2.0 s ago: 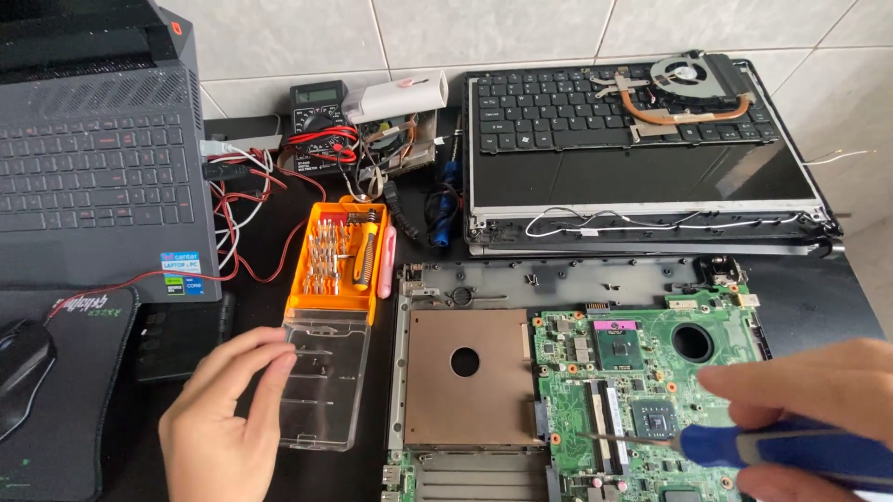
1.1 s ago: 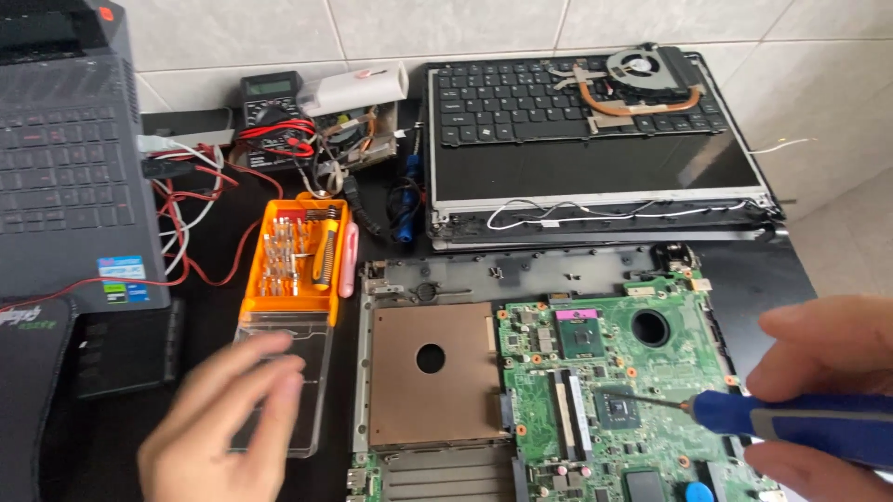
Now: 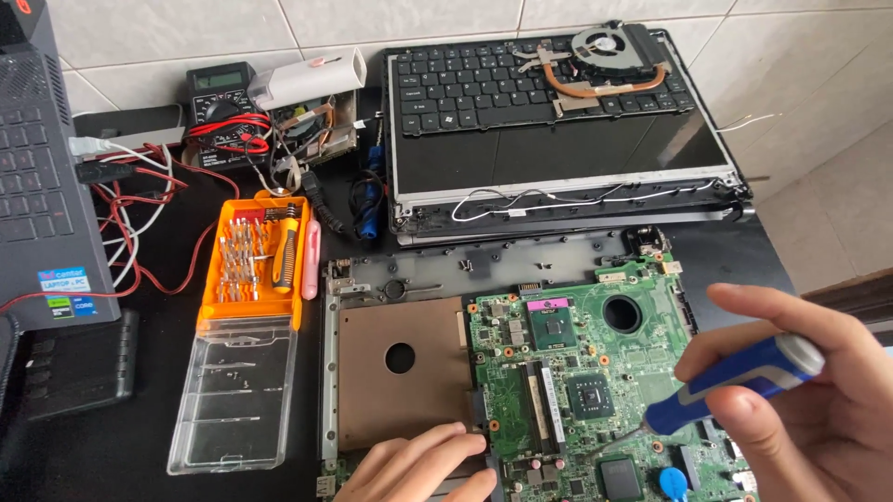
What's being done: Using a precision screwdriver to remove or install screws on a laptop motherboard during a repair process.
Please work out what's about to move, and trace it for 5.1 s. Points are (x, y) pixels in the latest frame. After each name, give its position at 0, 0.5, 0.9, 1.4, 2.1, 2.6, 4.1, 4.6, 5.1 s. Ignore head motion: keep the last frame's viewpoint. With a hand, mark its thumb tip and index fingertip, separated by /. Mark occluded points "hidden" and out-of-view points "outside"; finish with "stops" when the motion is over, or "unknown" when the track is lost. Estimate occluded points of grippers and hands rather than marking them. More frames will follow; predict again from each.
blue and grey screwdriver: (709, 395) (764, 358) (767, 355) (771, 358) (815, 341) (892, 311) outside outside outside
left hand: outside/(502, 460) (487, 482)/(487, 444) (489, 481)/(486, 447) (492, 480)/(486, 447) (493, 478)/(487, 446) (473, 479)/(483, 447) outside/(499, 495) outside/(497, 501) outside/(502, 496)
right hand: (723, 376)/(724, 291) (807, 320)/(811, 260) (819, 315)/(825, 259) (853, 327)/(849, 267) outside outside outside/(630, 495) outside outside

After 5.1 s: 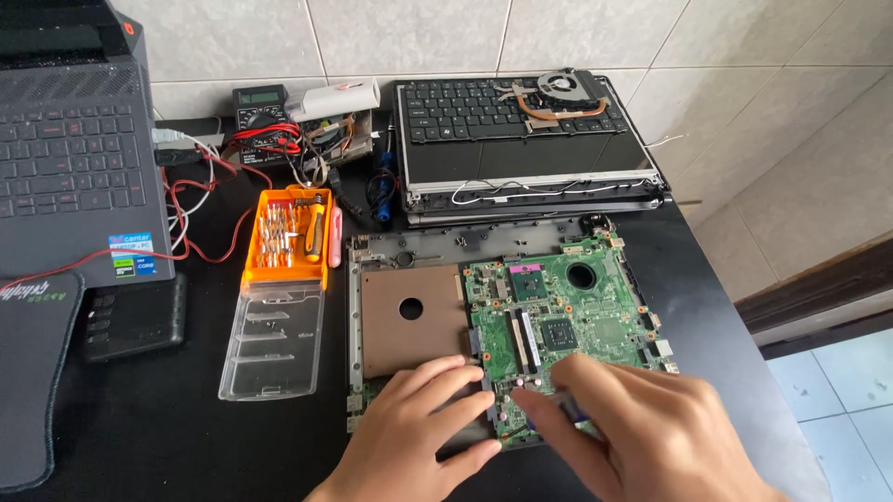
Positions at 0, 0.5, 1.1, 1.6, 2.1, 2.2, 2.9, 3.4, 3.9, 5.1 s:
blue and grey screwdriver: (569, 407) (555, 419) (540, 432) (537, 431) (535, 430) hidden hidden hidden (540, 433) (544, 433)
right hand: (522, 405)/(568, 417) (503, 461)/(569, 448) (534, 465)/(537, 421) (525, 446)/(509, 416) (538, 433)/(487, 403) (530, 467)/(488, 406) outside/(471, 434) (515, 497)/(482, 428) (525, 459)/(501, 402) (526, 467)/(501, 390)

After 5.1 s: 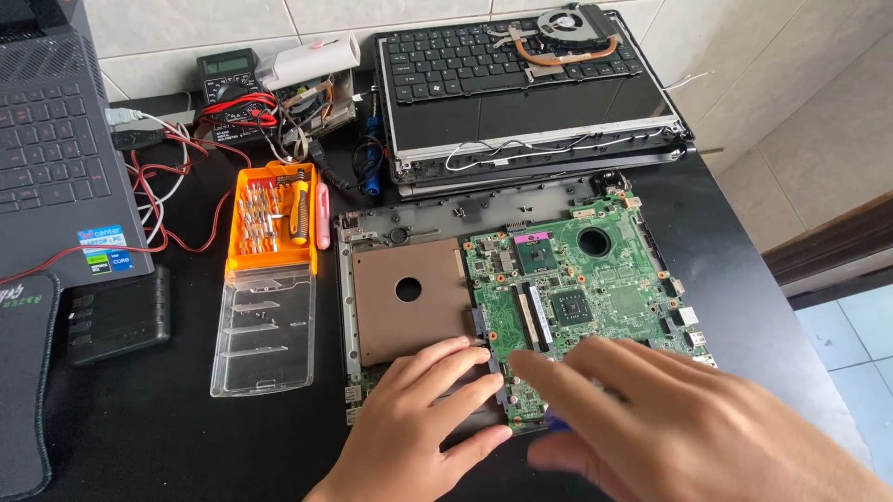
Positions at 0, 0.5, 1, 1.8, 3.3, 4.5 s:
right hand: (536, 458)/(505, 375) (534, 474)/(500, 395) (555, 432)/(490, 369) (552, 440)/(494, 387) (549, 442)/(505, 391) (547, 456)/(504, 386)

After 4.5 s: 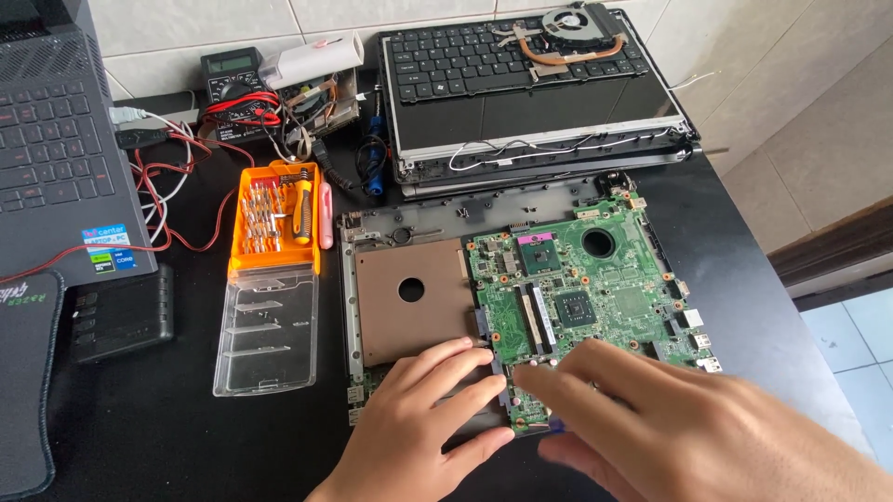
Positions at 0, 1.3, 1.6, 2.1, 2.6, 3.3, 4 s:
blue and grey screwdriver: (557, 425) (554, 439) (558, 427) (566, 403) (490, 368) (462, 352) (471, 355)
left hand: (509, 430)/(502, 381) (508, 429)/(501, 382) (508, 430)/(500, 382) (508, 446)/(493, 373) (486, 414)/(497, 403) (468, 377)/(480, 372) (474, 382)/(481, 385)
right hand: (551, 458)/(509, 388) (546, 464)/(505, 408) (555, 473)/(509, 420) (544, 418)/(530, 342) (544, 383)/(548, 351) (521, 425)/(525, 431) (517, 428)/(522, 423)

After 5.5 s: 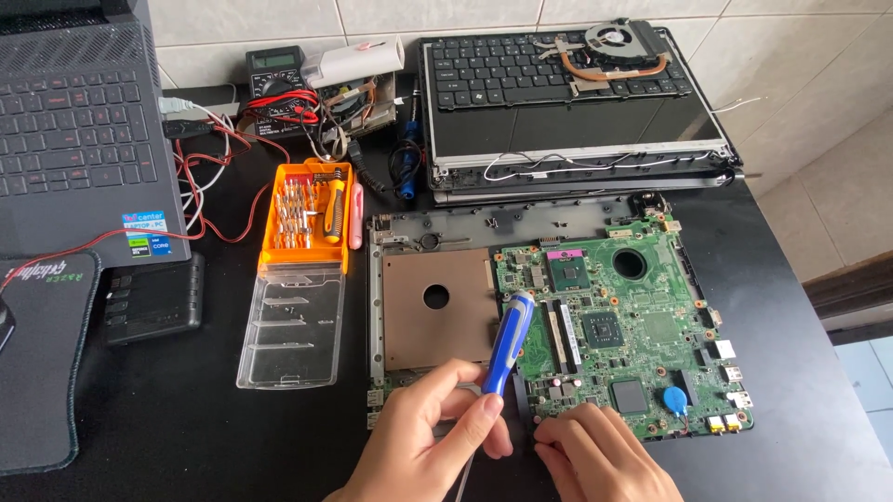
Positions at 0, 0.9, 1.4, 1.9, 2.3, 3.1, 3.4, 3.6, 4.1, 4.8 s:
right hand: (544, 440)/(538, 444) (536, 440)/(548, 446) (547, 439)/(545, 447) (548, 439)/(543, 445) (536, 444)/(549, 447) (540, 440)/(545, 447) (546, 435)/(543, 444) (549, 435)/(543, 446) (537, 440)/(550, 447) (557, 414)/(549, 437)

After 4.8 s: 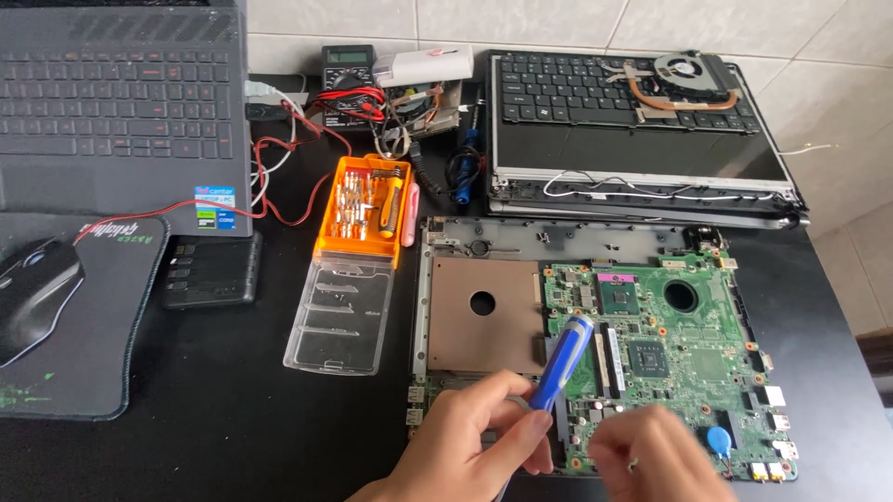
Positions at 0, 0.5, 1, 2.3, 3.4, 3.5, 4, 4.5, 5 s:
blue and grey screwdriver: (550, 388) (576, 337) (577, 332) (877, 451) (855, 450) (856, 451) (857, 452) (833, 485) (817, 479)
left hand: (551, 415)/(553, 417) (542, 417)/(553, 427) (542, 428)/(533, 429) outside outside/(680, 494) outside/(680, 493) outside/(682, 499) outside/(681, 490) outside
right hand: (599, 435)/(589, 456) (360, 311)/(373, 309) (342, 291)/(338, 297) outside (879, 462)/outside (880, 462)/outside (881, 463)/outside (816, 488)/(840, 469) (802, 490)/(822, 450)

